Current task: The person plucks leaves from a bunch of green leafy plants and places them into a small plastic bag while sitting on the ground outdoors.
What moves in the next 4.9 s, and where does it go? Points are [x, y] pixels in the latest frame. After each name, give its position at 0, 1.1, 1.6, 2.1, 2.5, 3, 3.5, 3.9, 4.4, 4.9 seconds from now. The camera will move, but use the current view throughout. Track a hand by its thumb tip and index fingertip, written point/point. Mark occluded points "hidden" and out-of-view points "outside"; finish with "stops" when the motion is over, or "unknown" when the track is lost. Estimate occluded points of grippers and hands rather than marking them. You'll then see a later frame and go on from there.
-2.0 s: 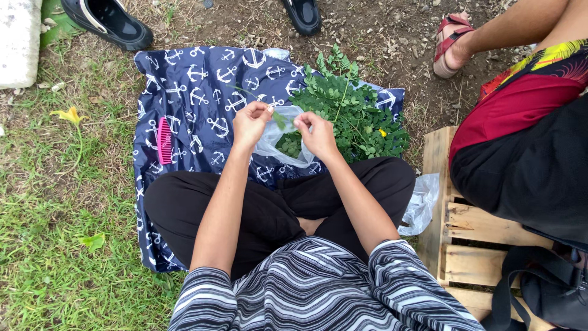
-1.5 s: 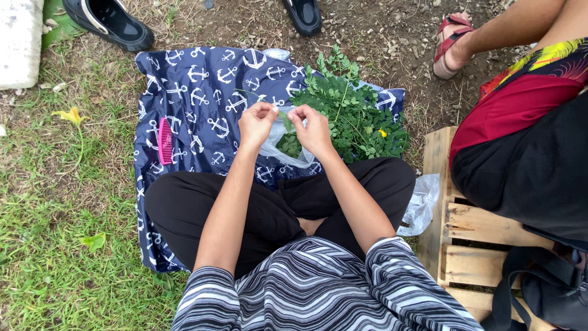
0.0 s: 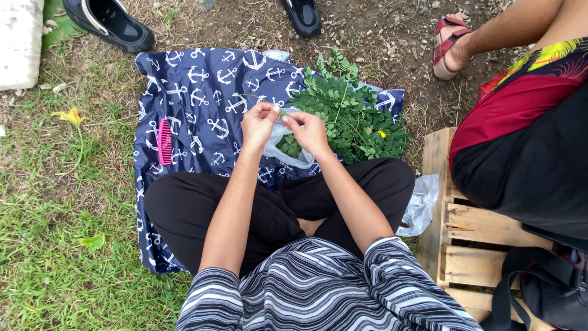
thin leafy sprig: [266, 106] [224, 90] [204, 106] [213, 98] stops
long-stemmed leafy branch: [342, 101] [342, 101] [342, 101] [338, 100] [314, 77] [355, 95] [378, 117] [366, 127] [362, 117] [358, 116]
thin leafy sprig: hidden hidden hidden hidden hidden hidden hidden hidden [402, 133] [315, 120]
left hand: [277, 108]/[276, 109] [241, 101]/[239, 102] [217, 123]/[207, 123] [262, 86]/[245, 76] [316, 84]/[314, 88] [346, 113]/[342, 111] [361, 121]/[356, 119] [357, 124]/[356, 120] [362, 108]/[361, 104] [325, 124]/[313, 109]
right hand: [282, 120]/[283, 116] [295, 141]/[292, 134] [330, 121]/[328, 115] [340, 111]/[338, 110] [338, 118]/[341, 114] [352, 120]/[359, 109] [369, 133]/[375, 128] [405, 125]/[409, 120] [419, 118]/[424, 116] [323, 105]/[328, 105]

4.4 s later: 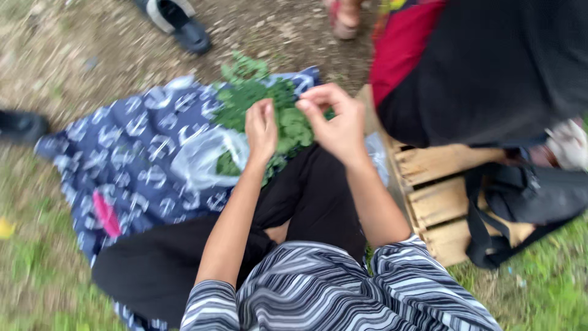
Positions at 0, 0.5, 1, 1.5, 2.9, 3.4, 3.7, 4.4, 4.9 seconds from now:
long-stemmed leafy branch: [273, 115] [238, 129] stops
thin leafy sprig: [296, 121] [216, 142] [208, 149] [211, 150] [195, 157] [203, 146] [180, 150] [214, 144] [197, 150]
left hand: [269, 106]/[268, 102] [225, 143]/[208, 134] [210, 146]/[205, 141] [205, 140]/[204, 140] [190, 148]/[190, 145] [198, 140]/[200, 138] [169, 141]/[170, 140] [208, 138]/[209, 136] [195, 152]/[187, 145]
right hand: [304, 102]/[307, 98] [218, 125]/[223, 123] [216, 137]/[214, 131] [216, 136]/[220, 133] [232, 142]/[232, 139] [217, 135]/[220, 134] [227, 138]/[229, 137] [220, 137]/[219, 135] [223, 149]/[215, 141]

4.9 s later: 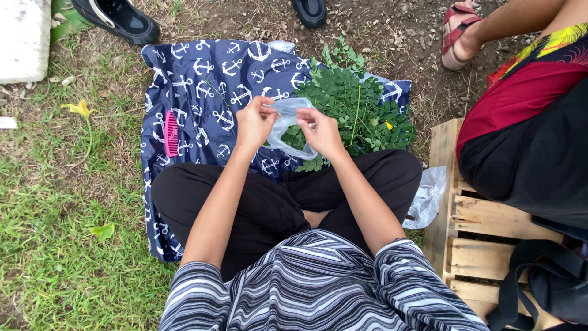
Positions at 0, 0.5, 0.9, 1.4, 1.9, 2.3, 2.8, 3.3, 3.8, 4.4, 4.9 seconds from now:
thin leafy sprig: [277, 112] [291, 113] [289, 115] [279, 111] [288, 113] [286, 111] [283, 107] [283, 103] [276, 98] [266, 91] [281, 96]
left hand: [275, 113]/[271, 104] [287, 114]/[286, 106] [286, 106]/[287, 103] [273, 96]/[273, 95] [283, 97]/[282, 89] [285, 98]/[283, 93] [274, 100]/[275, 99] [282, 104]/[282, 102] [270, 95]/[270, 92] [262, 89]/[262, 89] [277, 96]/[276, 94]
right hand: [301, 122]/[298, 111] [296, 113]/[297, 109] [301, 118]/[302, 117] [302, 113]/[306, 114] [297, 115]/[297, 112] [293, 117]/[292, 113] [309, 109]/[309, 106] [287, 106]/[292, 105] [293, 120]/[294, 118] [300, 115]/[301, 114] [281, 102]/[291, 90]

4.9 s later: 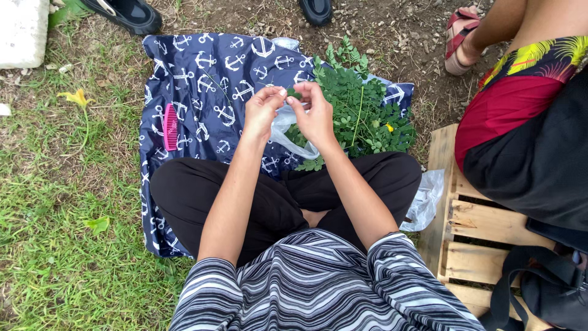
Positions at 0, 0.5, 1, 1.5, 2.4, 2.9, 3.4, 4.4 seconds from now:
thin leafy sprig: [288, 93] [278, 90] [290, 97] [279, 90] [292, 99] [277, 98] [265, 92] [251, 85]
left hand: [283, 92]/[282, 91] [276, 90]/[275, 88] [288, 97]/[287, 94] [275, 88]/[275, 89] [288, 95]/[289, 95] [274, 95]/[274, 96] [261, 89]/[263, 93] [257, 85]/[259, 90]
right hand: [288, 98]/[298, 87] [300, 125]/[302, 122] [294, 102]/[298, 97] [295, 125]/[302, 123] [300, 101]/[301, 100] [307, 112]/[305, 103] [317, 109]/[317, 106] [302, 132]/[302, 129]

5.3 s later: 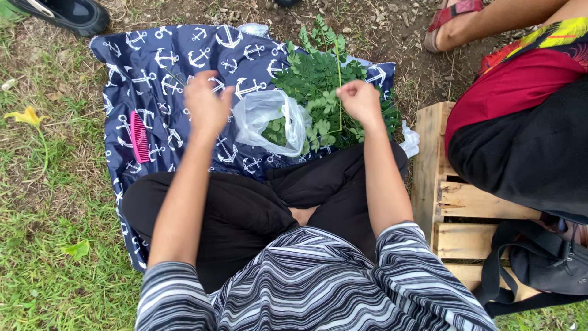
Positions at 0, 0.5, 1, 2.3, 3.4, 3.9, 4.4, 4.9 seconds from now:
long-stemmed leafy branch: [340, 92] [338, 72] [340, 87] [342, 92] stops
thin leafy sprig: hidden [315, 124] [276, 144] [264, 137] [265, 132] [256, 132] [266, 120] [257, 130]
left hand: [232, 90]/[213, 75] [322, 113]/[319, 122] [282, 112]/[293, 112] [258, 109]/[256, 110] [259, 115]/[257, 114] [250, 108]/[249, 108] [261, 109]/[260, 107] [258, 112]/[257, 115]
right hand: [337, 93]/[342, 95] [335, 58]/[344, 66] [325, 99]/[339, 93] [283, 96]/[284, 97] [273, 116]/[270, 109] [283, 104]/[281, 101] [269, 112]/[270, 111] [277, 104]/[277, 104]

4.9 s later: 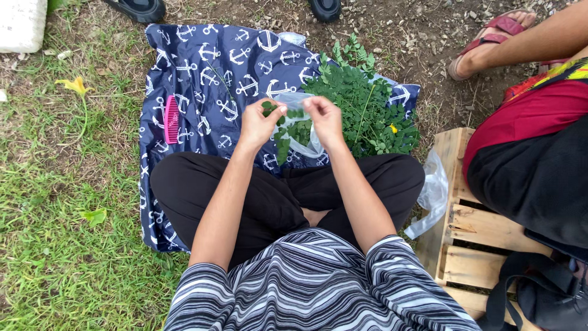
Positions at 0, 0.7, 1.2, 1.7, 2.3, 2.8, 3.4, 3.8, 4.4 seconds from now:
thin leafy sprig: [281, 126] [284, 123] [281, 117] [296, 103] [300, 96] [277, 101] [289, 101] [291, 95] [292, 90]
left hand: [285, 108]/[284, 112] [287, 109]/[285, 112] [283, 102]/[282, 104] [298, 92]/[296, 93] [303, 93]/[301, 91] [285, 97]/[285, 94] [298, 104]/[290, 100] [294, 95]/[293, 90] [294, 91]/[293, 88]
right hand: [303, 104]/[302, 104] [303, 104]/[302, 106] [307, 112]/[305, 111] [311, 99]/[312, 96] [308, 102]/[308, 99] [309, 110]/[306, 102] [296, 94]/[299, 92] [302, 93]/[302, 90] [321, 86]/[321, 84]

